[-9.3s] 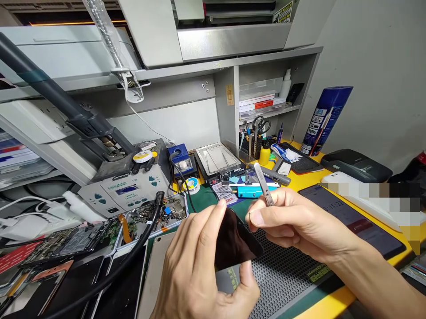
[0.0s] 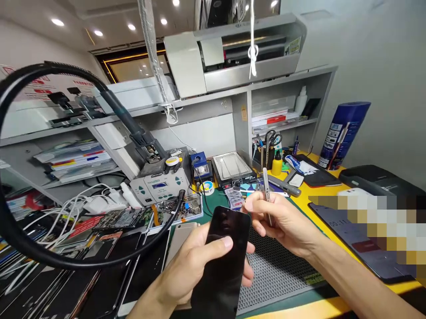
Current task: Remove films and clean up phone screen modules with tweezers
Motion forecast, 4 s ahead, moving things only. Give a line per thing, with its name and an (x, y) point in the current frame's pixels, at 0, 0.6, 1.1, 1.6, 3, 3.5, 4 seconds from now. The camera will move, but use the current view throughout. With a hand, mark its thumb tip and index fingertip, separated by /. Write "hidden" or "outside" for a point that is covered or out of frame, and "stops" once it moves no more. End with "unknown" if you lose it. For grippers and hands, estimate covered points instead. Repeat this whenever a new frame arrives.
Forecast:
black phone screen module: (222, 264) (216, 278) (216, 277) (217, 282) hidden hidden (227, 271)
metal tweezers: (267, 191) (254, 202) (253, 201) (255, 204) hidden hidden (261, 194)
left hand: (234, 238)/(246, 238) (231, 254)/(243, 268) (231, 255)/(243, 271) (232, 259)/(241, 271) unknown
right hand: (245, 205)/(249, 213) (238, 221)/(243, 229) (242, 228)/(247, 232) (242, 232)/(248, 236) unknown

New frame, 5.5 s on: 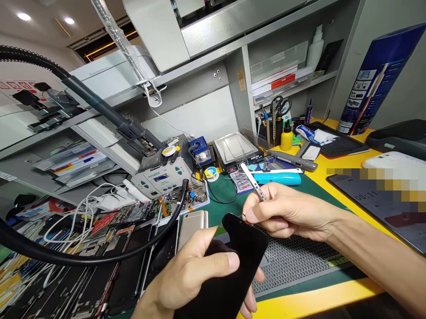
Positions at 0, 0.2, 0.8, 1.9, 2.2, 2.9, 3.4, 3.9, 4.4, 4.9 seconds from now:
black phone screen module: (225, 278) (225, 278) (225, 278) (222, 280) (222, 283) (225, 281) (237, 262) (234, 259) (233, 262) (233, 263)
metal tweezers: (255, 185) (255, 185) (255, 186) (255, 189) (254, 191) (257, 191) (269, 201) (269, 210) (266, 211) (265, 213)
left hand: (240, 256)/(256, 271) (239, 257)/(256, 273) (240, 259)/(255, 271) (240, 258)/(249, 262) (239, 262)/(249, 261) (240, 259)/(254, 266) (242, 278)/(263, 265) (239, 269)/(258, 269) (234, 267)/(259, 265) (234, 266)/(261, 263)
right hand: (249, 221)/(254, 224) (248, 221)/(257, 223) (248, 224)/(258, 224) (250, 227)/(260, 225) (248, 227)/(261, 228) (253, 228)/(258, 229) (272, 251)/(277, 254) (279, 268)/(289, 265) (275, 268)/(281, 263) (276, 272)/(281, 265)

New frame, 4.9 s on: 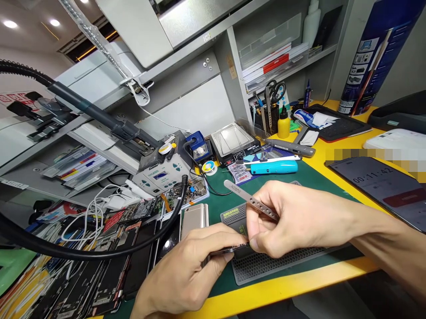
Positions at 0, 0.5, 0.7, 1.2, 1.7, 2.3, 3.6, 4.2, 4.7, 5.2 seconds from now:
black phone screen module: (226, 251) (226, 250) (226, 248) (227, 243) (219, 266) (218, 270) (221, 265) (217, 277) (220, 274) (222, 272)
metal tweezers: (254, 203) (254, 202) (252, 203) (242, 203) (240, 195) (242, 193) (240, 195) (238, 198) (237, 196) (243, 195)
left hand: (228, 254)/(253, 250) (231, 255)/(252, 252) (232, 254)/(250, 250) (232, 253)/(245, 255) (234, 254)/(244, 247) (235, 248)/(241, 241) (238, 246)/(245, 247) (234, 261)/(245, 255) (236, 256)/(245, 249) (241, 253)/(246, 246)
right hand: (263, 258)/(268, 251) (262, 255)/(267, 249) (261, 251)/(270, 248) (247, 235)/(258, 235) (239, 222)/(261, 224) (241, 214)/(252, 221) (235, 219)/(259, 217) (238, 222)/(253, 224) (233, 215)/(256, 225) (247, 218)/(254, 224)

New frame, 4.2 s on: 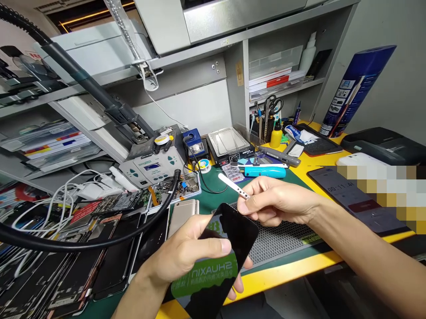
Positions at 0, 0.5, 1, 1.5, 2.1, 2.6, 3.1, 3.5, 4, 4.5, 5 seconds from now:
black phone screen module: (215, 263) (218, 261) (219, 259) (218, 259) (219, 251) (226, 225) (213, 246) (206, 250) (209, 243) (206, 247) (209, 252)
metal tweezers: (240, 191) (241, 189) (243, 191) (244, 192) (254, 166) (257, 163) (271, 162) (259, 168) (257, 178) (258, 182) (252, 181)
left hand: (233, 248)/(242, 244) (235, 244)/(241, 239) (239, 242)/(241, 238) (237, 238)/(241, 243) (228, 232)/(242, 236) (219, 243)/(233, 214) (215, 224)/(240, 232) (215, 214)/(241, 236) (215, 215)/(242, 233) (217, 209)/(241, 245) (212, 211)/(244, 252)
right hand: (239, 213)/(251, 216) (237, 205)/(255, 217) (245, 211)/(251, 217) (239, 210)/(255, 218) (250, 190)/(259, 197) (249, 185)/(258, 195) (253, 189)/(259, 195) (245, 197)/(249, 203) (246, 212)/(246, 214) (243, 212)/(246, 217) (249, 210)/(250, 216)

